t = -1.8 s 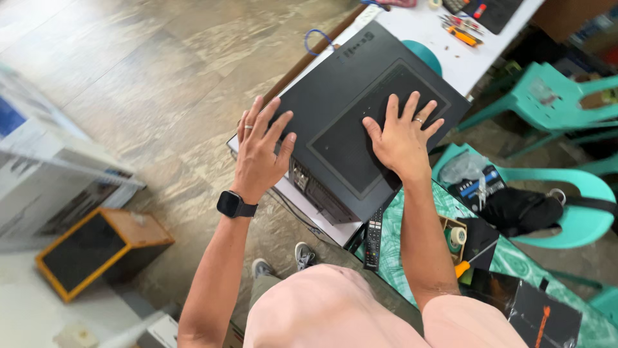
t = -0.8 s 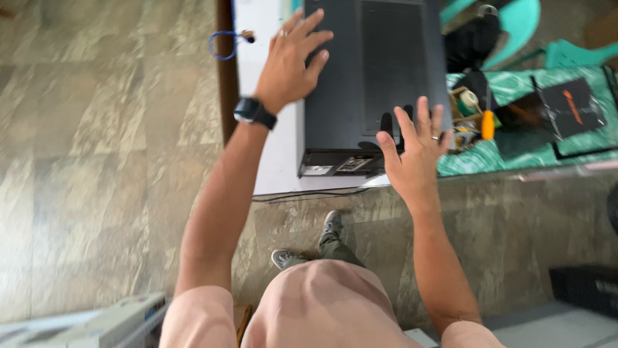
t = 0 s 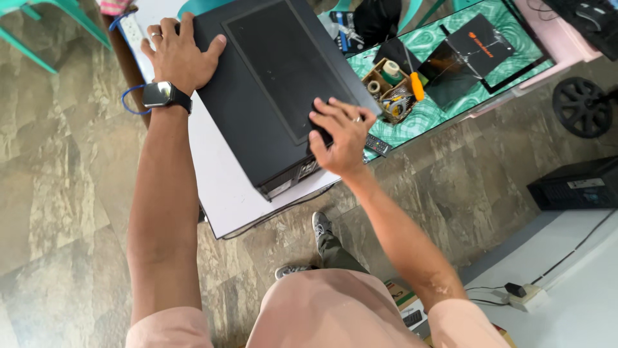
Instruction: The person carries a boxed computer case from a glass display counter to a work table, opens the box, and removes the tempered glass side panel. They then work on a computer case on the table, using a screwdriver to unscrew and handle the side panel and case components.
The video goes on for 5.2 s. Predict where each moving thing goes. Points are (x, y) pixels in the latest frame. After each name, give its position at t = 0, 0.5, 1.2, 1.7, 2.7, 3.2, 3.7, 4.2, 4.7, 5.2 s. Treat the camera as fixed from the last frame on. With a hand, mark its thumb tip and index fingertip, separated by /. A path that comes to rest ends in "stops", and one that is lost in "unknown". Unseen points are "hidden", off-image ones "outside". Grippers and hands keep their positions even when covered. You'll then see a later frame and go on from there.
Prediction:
black computer case: (275, 92) (240, 97) (269, 91) (289, 63) (276, 80) stops
long orange-handled screwdriver: (414, 77) (414, 77) (414, 77) (415, 69) (397, 140) (398, 135) (406, 124) (394, 130) (390, 131) (384, 131)
left hand: (221, 40)/(185, 13) (169, 80)/(117, 76) (312, 128)/(308, 122) (313, 109)/(315, 101) (331, 141)/(335, 124) (330, 136)/(331, 125) (329, 134)/(329, 127) (326, 132)/(327, 133) (325, 138)/(327, 131) (326, 139)/(329, 130)
right hand: (312, 132)/(312, 116) (309, 94)/(298, 90) (366, 70)/(364, 64) (406, 86)/(413, 70) (406, 139)/(394, 137) (407, 133)/(394, 130) (403, 132)/(393, 121) (392, 142)/(390, 122) (385, 139)/(388, 137) (375, 138)/(379, 138)

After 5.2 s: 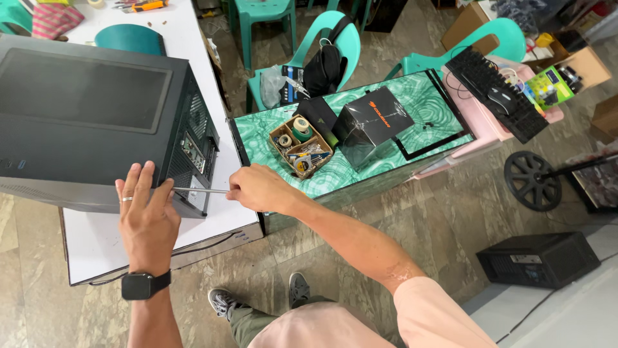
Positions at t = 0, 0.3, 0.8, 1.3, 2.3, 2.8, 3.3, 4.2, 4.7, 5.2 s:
long orange-handled screwdriver: (227, 191) (232, 190) (233, 192) (233, 189) (246, 219) (241, 219) (240, 222) (238, 223) (243, 219) (246, 220)
left hand: (166, 192)/(168, 184) (169, 192)/(169, 182) (170, 192)/(169, 183) (170, 190)/(168, 182) (173, 191)/(163, 185) (171, 188)/(165, 190) (183, 209)/(176, 209) (209, 216)/(216, 214) (219, 214)/(228, 215) (217, 212)/(228, 213)
right hand: (228, 197)/(238, 197) (223, 196)/(232, 193) (215, 198)/(224, 194) (215, 196)/(220, 190) (224, 217)/(224, 217) (223, 217)/(222, 217) (216, 225)/(219, 229) (223, 221)/(228, 227) (226, 223)/(232, 222) (237, 230)/(242, 220)

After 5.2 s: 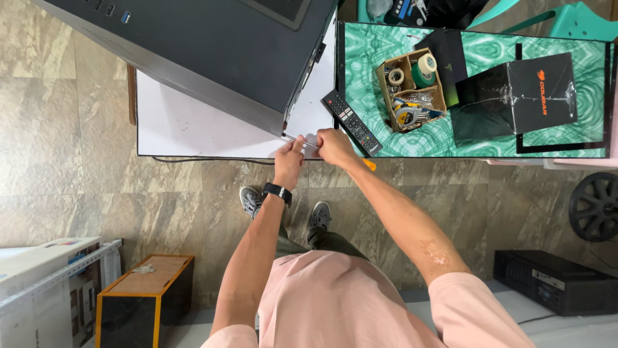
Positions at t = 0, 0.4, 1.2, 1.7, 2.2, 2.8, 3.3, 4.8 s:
long orange-handled screwdriver: (328, 151) (329, 149) (330, 153) (331, 153) (333, 154) (336, 151) (335, 157) (352, 155)
left hand: (301, 131)/(311, 135) (303, 130)/(313, 134) (291, 125)/(290, 133) (290, 131)/(291, 134) (295, 128)/(293, 135) (294, 124)/(293, 135) (297, 126)/(300, 129) (306, 131)/(307, 135)
right hand: (311, 154)/(319, 146) (313, 149)/(316, 149) (317, 147)/(316, 145) (314, 145)/(312, 146) (309, 145)/(309, 145) (307, 143)/(312, 139) (309, 144)/(311, 142) (320, 145)/(321, 143)

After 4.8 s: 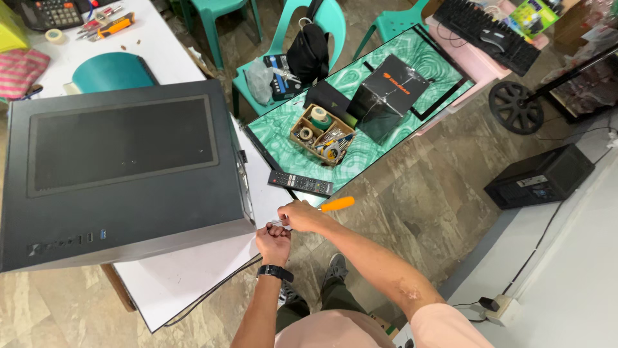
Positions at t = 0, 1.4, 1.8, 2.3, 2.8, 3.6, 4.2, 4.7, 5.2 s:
long orange-handled screwdriver: (311, 212) (412, 166) (436, 132) (440, 89) (436, 74) (431, 62) stops
left hand: (266, 220)/(268, 222) (410, 145)/(417, 150) (436, 126)/(439, 125) (433, 98)/(437, 101) (426, 87)/(423, 93) (421, 77)/(419, 75) (421, 74)/(417, 74) (424, 71)/(420, 75) (422, 79)/(419, 78)
right hand: (283, 222)/(283, 220) (409, 153)/(404, 158) (437, 146)/(434, 147) (440, 106)/(441, 102) (441, 87)/(444, 79) (425, 81)/(417, 70) (423, 81)/(416, 75) (428, 74)/(427, 69) (429, 79)/(426, 75)

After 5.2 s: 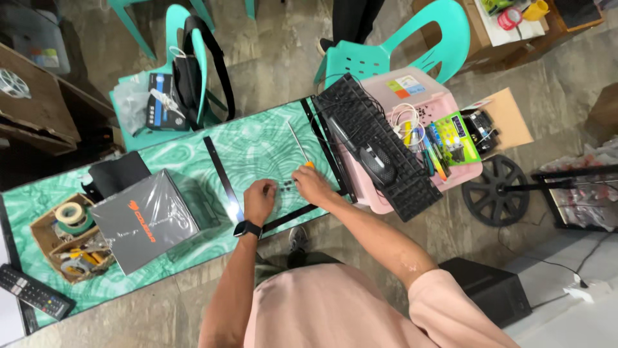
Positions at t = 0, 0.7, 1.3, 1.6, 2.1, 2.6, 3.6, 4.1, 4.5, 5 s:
left hand: (276, 183)/(274, 180) (286, 187)/(286, 172) (290, 187)/(291, 171) (290, 189)/(292, 172) (291, 184)/(292, 172) (294, 184)/(294, 171) (132, 216)/(122, 195) (15, 265)/(8, 252) outside outside
right hand: (293, 182)/(290, 176) (293, 183)/(284, 173) (295, 184)/(287, 177) (293, 190)/(288, 178) (295, 184)/(289, 179) (295, 184)/(291, 175) (153, 188)/(152, 181) (65, 277)/(63, 263) (11, 338)/(12, 323) outside

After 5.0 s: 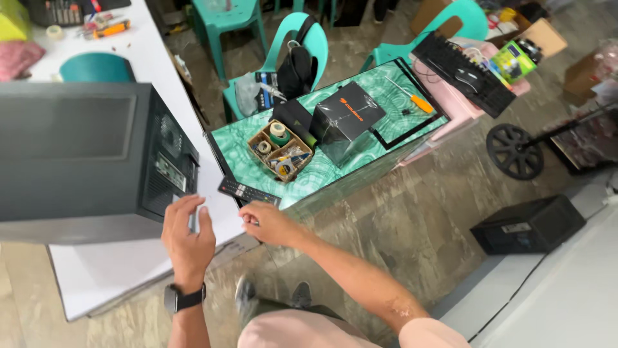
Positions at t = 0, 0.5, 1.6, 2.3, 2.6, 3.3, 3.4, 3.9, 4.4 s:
black case side panel: (82, 230) (82, 230) (97, 224) (119, 224) (132, 221) (235, 247) (255, 242) (327, 218) (398, 187)
left hand: (203, 211)/(202, 203) (139, 218)/(131, 194) (146, 214)/(134, 194) (172, 217)/(137, 192) (171, 226)/(139, 194) (179, 277)/(182, 276) (193, 277)/(195, 276) (317, 278)/(325, 272) (416, 221)/(400, 174)
right hand: (244, 229)/(242, 218) (168, 239)/(178, 221) (171, 227)/(181, 211) (194, 235)/(200, 219) (199, 232)/(200, 224) (273, 220)/(274, 220) (300, 204)/(299, 206) (375, 220)/(360, 226) (422, 211)/(404, 211)

